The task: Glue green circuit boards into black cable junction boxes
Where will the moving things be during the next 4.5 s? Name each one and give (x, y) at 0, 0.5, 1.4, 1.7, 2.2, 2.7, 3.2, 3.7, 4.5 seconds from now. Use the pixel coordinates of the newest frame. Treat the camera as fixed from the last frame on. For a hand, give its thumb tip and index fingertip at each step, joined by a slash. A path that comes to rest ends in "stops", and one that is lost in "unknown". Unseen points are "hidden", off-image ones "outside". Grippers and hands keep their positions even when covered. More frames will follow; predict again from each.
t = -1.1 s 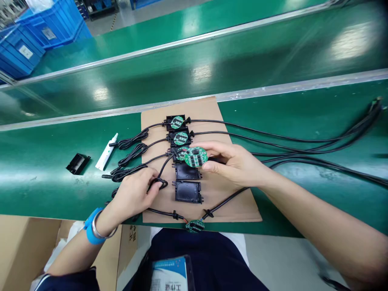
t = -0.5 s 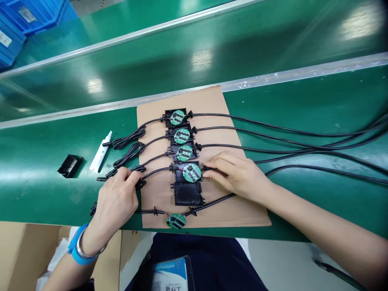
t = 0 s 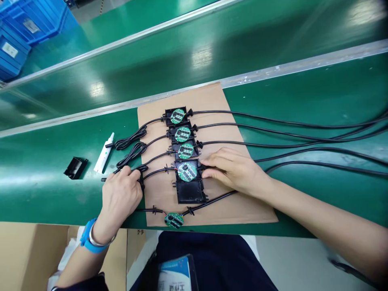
round green circuit board with black cables: (174, 220) (174, 220) (197, 201) (196, 197) (195, 202) (188, 202) (188, 202) (188, 202) hidden
white glue tube: (104, 154) (104, 154) (104, 154) (104, 154) (104, 154) (104, 154) (81, 144) (183, 111) (152, 97)
left hand: (132, 178)/(136, 184) (160, 179)/(173, 171) (167, 204)/(172, 193) (162, 203)/(166, 191) (113, 215)/(126, 201) (128, 207)/(119, 183) (91, 149)/(88, 145) (175, 168)/(186, 163) (186, 184)/(185, 170)
right hand: (202, 173)/(201, 164) (206, 172)/(200, 166) (241, 187)/(240, 188) (234, 180)/(234, 182) (236, 182)/(234, 183) (236, 181)/(235, 182) (247, 176)/(241, 179) (159, 125)/(144, 122) (137, 70)/(157, 89)

